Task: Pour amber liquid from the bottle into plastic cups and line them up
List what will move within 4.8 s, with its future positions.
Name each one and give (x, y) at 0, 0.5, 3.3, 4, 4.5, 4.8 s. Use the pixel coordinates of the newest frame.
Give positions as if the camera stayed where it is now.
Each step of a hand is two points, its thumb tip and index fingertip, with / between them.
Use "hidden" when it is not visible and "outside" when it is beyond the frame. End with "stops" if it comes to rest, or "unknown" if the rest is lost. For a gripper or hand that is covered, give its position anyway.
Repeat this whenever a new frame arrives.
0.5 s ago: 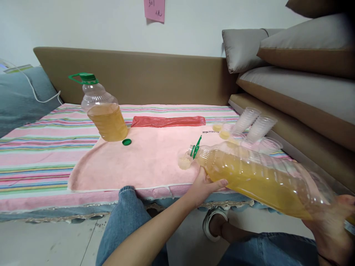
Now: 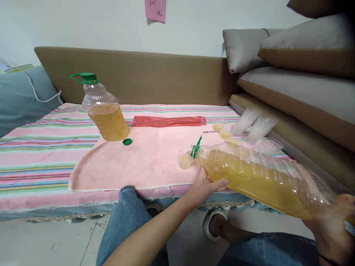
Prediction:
uncapped large bottle of amber liquid: (261, 180) (260, 179) (104, 140) (101, 139) stops
small clear plastic cup: (185, 160) (185, 160) (185, 160) (185, 160) (191, 148) (204, 130)
left hand: (233, 180)/(219, 164) (232, 180)/(219, 165) (97, 145)/(67, 123) (181, 168)/(171, 149) (197, 148)/(190, 141) (209, 133)/(202, 127)

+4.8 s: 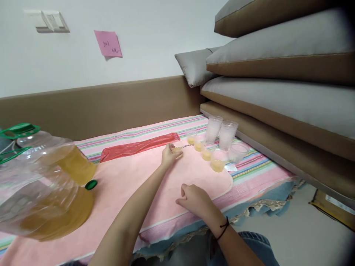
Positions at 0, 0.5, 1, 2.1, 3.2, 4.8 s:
small clear plastic cup: (177, 149) (180, 141) (182, 141) (182, 145) stops
small clear plastic cup: (238, 151) (238, 151) (238, 151) (238, 151) (140, 179) (162, 195)
small clear plastic cup: hidden hidden hidden (238, 154) (187, 186) (220, 177)
left hand: (182, 152)/(174, 147) (185, 141)/(176, 139) (188, 139)/(177, 138) (154, 188)/(146, 178) (124, 189)/(115, 177) (48, 212)/(7, 206)
right hand: (181, 200)/(183, 197) (180, 201)/(181, 195) (178, 199)/(180, 194) (230, 156)/(247, 149) (188, 196)/(186, 178) (171, 183)/(182, 162)

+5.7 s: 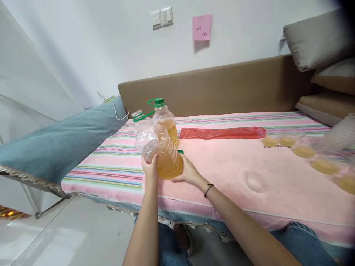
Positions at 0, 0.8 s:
uncapped large bottle of amber liquid: (159, 149) (204, 153)
left hand: (157, 152)/(149, 147) (197, 164)/(188, 149)
right hand: (170, 181)/(175, 155) (226, 208)/(247, 168)

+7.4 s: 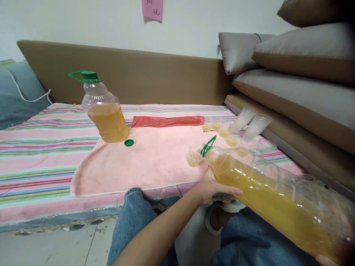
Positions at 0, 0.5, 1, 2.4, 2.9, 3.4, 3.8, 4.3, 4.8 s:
uncapped large bottle of amber liquid: (275, 199) (271, 197) (255, 187) (108, 138) stops
small clear plastic cup: (194, 157) (194, 157) (194, 157) (194, 157) (194, 157) (194, 157) (194, 157) (196, 153) (211, 131)
left hand: (247, 198)/(236, 164) (244, 194)/(229, 157) (227, 194)/(205, 146) (112, 147)/(67, 125) (119, 151)/(77, 127) (138, 161)/(123, 151) (194, 170)/(188, 152) (202, 156)/(194, 148) (216, 135)/(210, 129)

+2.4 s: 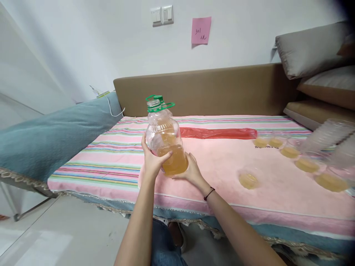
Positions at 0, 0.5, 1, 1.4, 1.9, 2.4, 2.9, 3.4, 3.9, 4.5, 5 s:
small clear plastic cup: (249, 178) (249, 178) (249, 178) (249, 178) (253, 169) (271, 144) (271, 141) (272, 143) (273, 146) stops
small clear plastic cup: hidden outside outside outside outside outside outside outside outside (267, 173) (260, 176)
left hand: (174, 152)/(146, 132) (178, 155)/(150, 133) (200, 167)/(200, 158) (252, 188)/(242, 165) (263, 174)/(250, 162) (280, 150)/(269, 142) (280, 148)/(268, 140) (285, 150)/(267, 138) (259, 150)/(253, 153) (208, 154)/(209, 145) (173, 156)/(149, 141)
right hand: (171, 178)/(179, 153) (181, 173)/(194, 146) (283, 166)/(278, 159) (277, 181)/(273, 174) (288, 184)/(283, 173) (288, 191)/(280, 173) (319, 174)/(318, 164) outside outside (262, 180)/(272, 161) (258, 184)/(267, 164)

